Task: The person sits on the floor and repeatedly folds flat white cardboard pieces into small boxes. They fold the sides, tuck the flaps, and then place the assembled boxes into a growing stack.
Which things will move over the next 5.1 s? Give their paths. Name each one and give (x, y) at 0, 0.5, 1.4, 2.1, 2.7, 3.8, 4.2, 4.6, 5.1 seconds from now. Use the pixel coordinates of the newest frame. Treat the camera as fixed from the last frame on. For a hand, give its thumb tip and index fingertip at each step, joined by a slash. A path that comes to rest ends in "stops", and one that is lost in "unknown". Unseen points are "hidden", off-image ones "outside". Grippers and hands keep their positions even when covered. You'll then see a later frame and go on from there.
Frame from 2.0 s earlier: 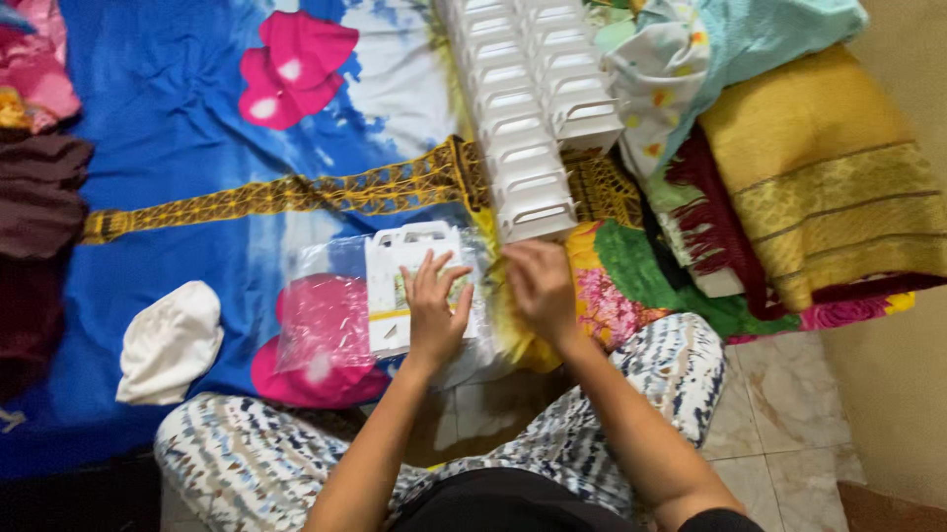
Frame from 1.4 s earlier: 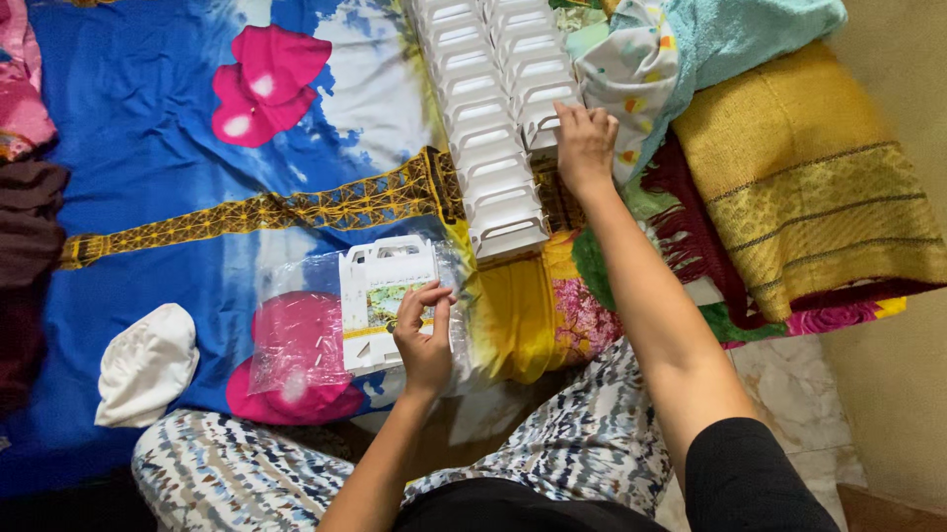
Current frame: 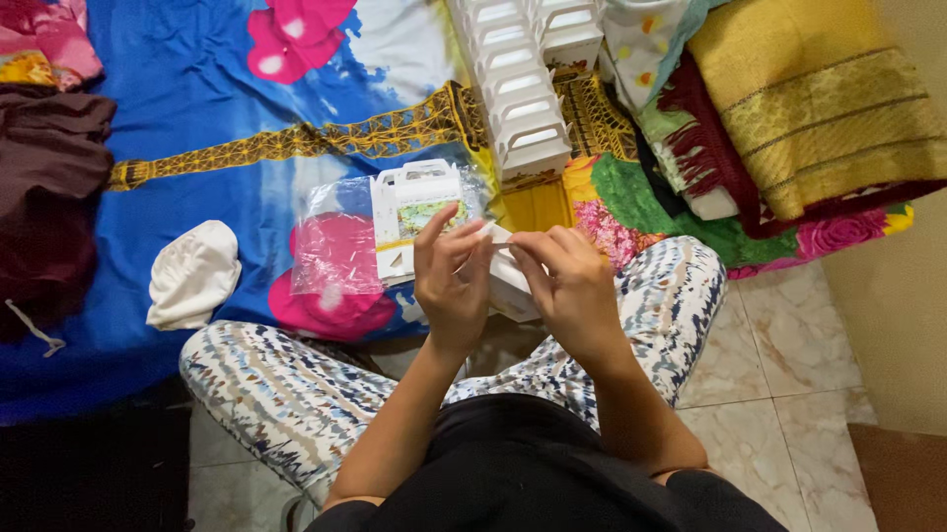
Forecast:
white cardboard gift box with handle: (506, 273) (512, 241) (492, 272) (498, 294) (476, 234) (473, 224) (474, 226) (485, 223) (492, 209)
left hand: (489, 240)/(479, 234) (513, 273)/(471, 221) (485, 247)/(473, 243) (468, 244)/(458, 240) (395, 227)/(411, 202) (471, 240)/(441, 191) (466, 238)/(445, 193) (484, 250)/(452, 190) (495, 260)/(461, 192)
right hand: (516, 255)/(516, 240) (543, 245)/(559, 209) (505, 252)/(509, 238) (508, 253)/(513, 246) (521, 275)/(556, 190) (487, 253)/(499, 211) (493, 249)/(499, 210) (506, 239)/(513, 198) (515, 234)/(525, 187)

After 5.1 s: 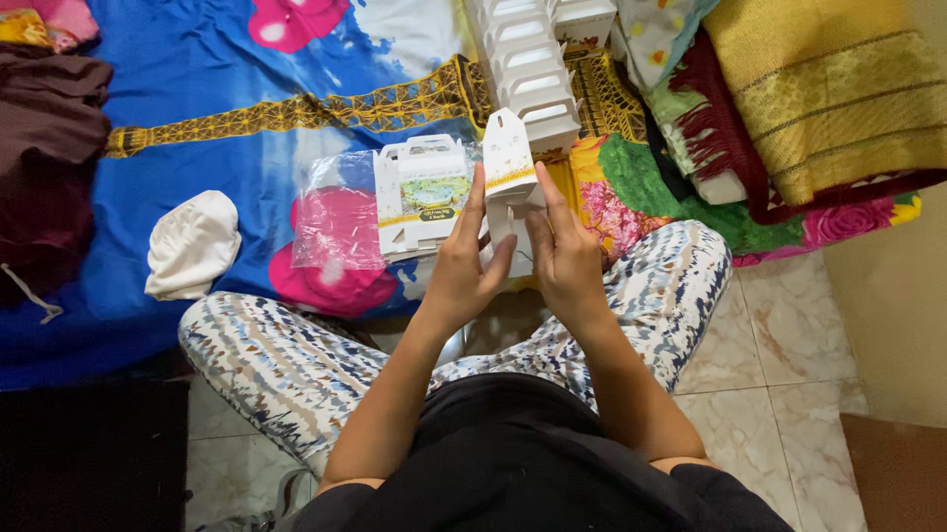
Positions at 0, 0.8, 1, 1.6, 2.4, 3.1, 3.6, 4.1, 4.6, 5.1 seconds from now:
white cardboard gift box with handle: (509, 185) (502, 170) (507, 174) (512, 182) (507, 217) (547, 171) (483, 189) (518, 223) (512, 235) (514, 275)
left hand: (507, 241)/(476, 168) (493, 226)/(474, 167) (491, 231)/(477, 168) (515, 239)/(474, 178) (498, 230)/(501, 206) (499, 243)/(489, 195) (433, 204)/(441, 179) (488, 246)/(473, 196) (476, 229)/(474, 208) (492, 254)/(483, 216)
right hand: (529, 214)/(541, 166) (527, 227)/(532, 171) (533, 226)/(538, 171) (513, 230)/(537, 186) (538, 217)/(546, 189) (601, 209)/(612, 163) (561, 238)/(554, 186) (544, 225)/(552, 188) (574, 208)/(569, 201) (571, 197)/(568, 192)

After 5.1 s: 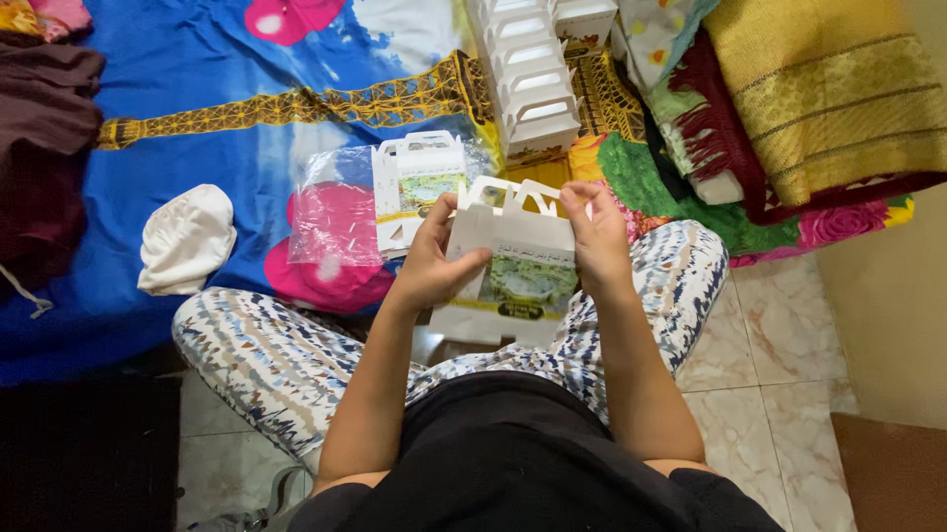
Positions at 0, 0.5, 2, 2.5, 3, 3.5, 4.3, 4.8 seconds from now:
white cardboard gift box with handle: (511, 269) (511, 270) (499, 235) (491, 230) (433, 190) (428, 182) stops
left hand: (488, 248)/(479, 209) (477, 226)/(482, 217) (458, 205)/(463, 213) (476, 236)/(473, 226) (411, 202)/(382, 179) (417, 204)/(381, 171) (432, 217)/(423, 188) (411, 210)/(378, 190)
right hand: (568, 191)/(565, 186) (545, 210)/(547, 210) (555, 192)/(565, 231) (545, 194)/(555, 228) (471, 204)/(481, 179) (468, 201)/(480, 180) (436, 219)/(444, 181) (465, 199)/(477, 177)

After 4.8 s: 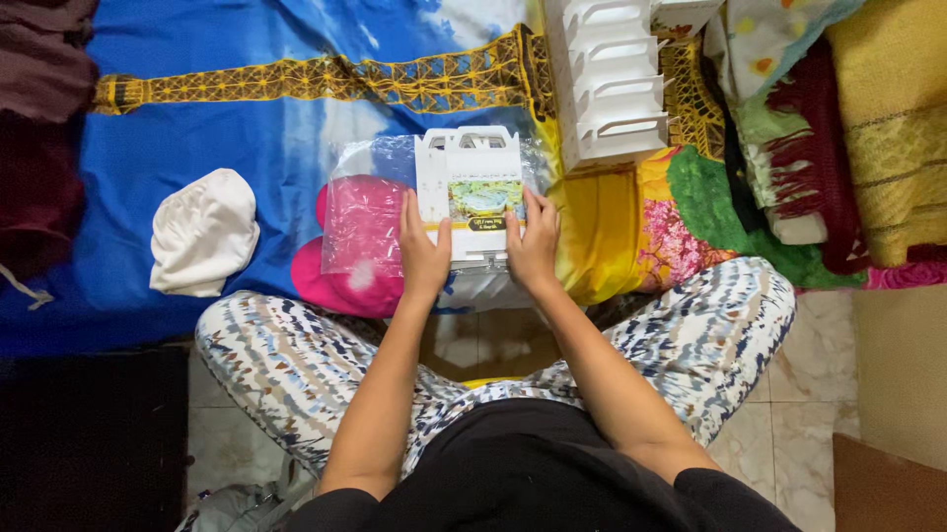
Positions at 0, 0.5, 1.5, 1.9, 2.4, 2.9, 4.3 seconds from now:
white cardboard gift box with handle: (687, 12) (687, 12) (670, 26) (764, 85) (673, 334) (653, 385) (664, 384)
left hand: (447, 221)/(410, 192) (447, 228)/(436, 199) (548, 258)/(560, 255) (613, 247)/(620, 234) (655, 300)/(650, 294) (645, 340)/(631, 341) (643, 340)/(643, 340)
right hand: (510, 215)/(526, 189) (530, 216)/(542, 187) (691, 17)/(695, 17) (812, 79)/(807, 76) (714, 325)/(723, 308) (686, 380)/(688, 363) (715, 369)/(719, 358)

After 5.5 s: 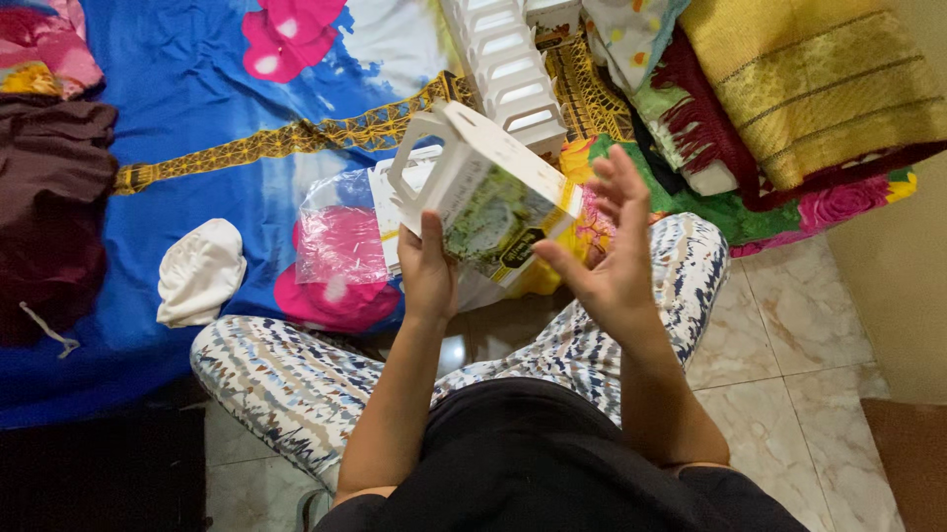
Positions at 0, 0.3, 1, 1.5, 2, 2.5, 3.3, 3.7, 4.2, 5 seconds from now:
white cardboard gift box with handle: (491, 207) (494, 196) (492, 193) (480, 198) (499, 193) (502, 182) (515, 183) (504, 193) (511, 204) (460, 208)
left hand: (428, 215)/(437, 192) (431, 213)/(432, 192) (481, 228)/(482, 231) (469, 221)/(459, 197) (496, 240)/(467, 182) (490, 240)/(469, 179) (481, 234)/(476, 193) (495, 238)/(498, 203) (493, 255)/(496, 206) (427, 226)/(416, 188)
right hand: (538, 247)/(619, 153) (501, 251)/(556, 168) (494, 237)/(516, 189) (497, 233)/(514, 185) (526, 220)/(533, 187) (526, 220)/(522, 193) (545, 221)/(553, 167) (523, 222)/(554, 176) (561, 194)/(555, 177) (549, 228)/(536, 174)

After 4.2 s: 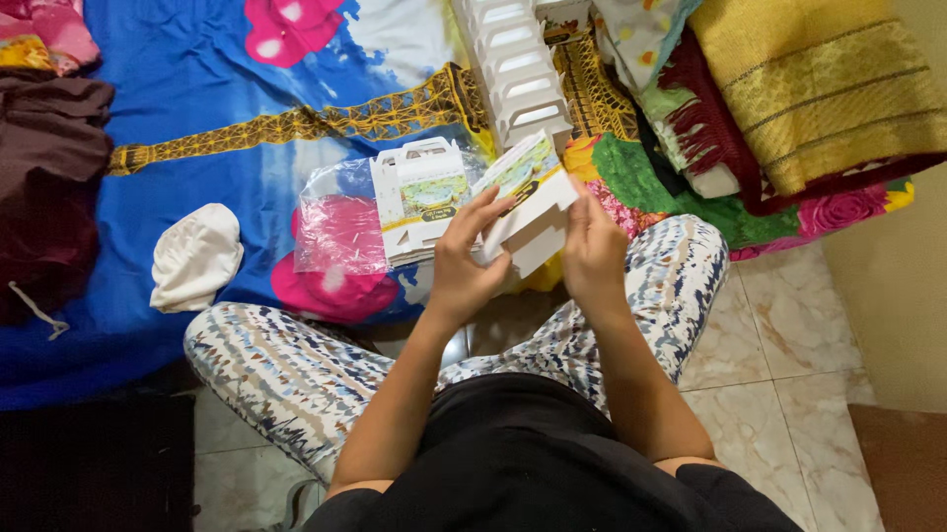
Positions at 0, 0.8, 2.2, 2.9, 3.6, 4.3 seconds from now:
white cardboard gift box with handle: (525, 199) (473, 202) (513, 270) (499, 254) (481, 227) (434, 194)
left hand: (505, 250)/(511, 201) (440, 219)/(428, 180) (484, 244)/(475, 206) (458, 218)/(447, 181) (447, 215)/(446, 217) (416, 217)/(396, 190)
right hand: (578, 192)/(571, 174) (565, 226)/(554, 170) (565, 198)/(569, 179) (545, 203)/(529, 218) (516, 211)/(527, 236) (457, 177)/(478, 164)

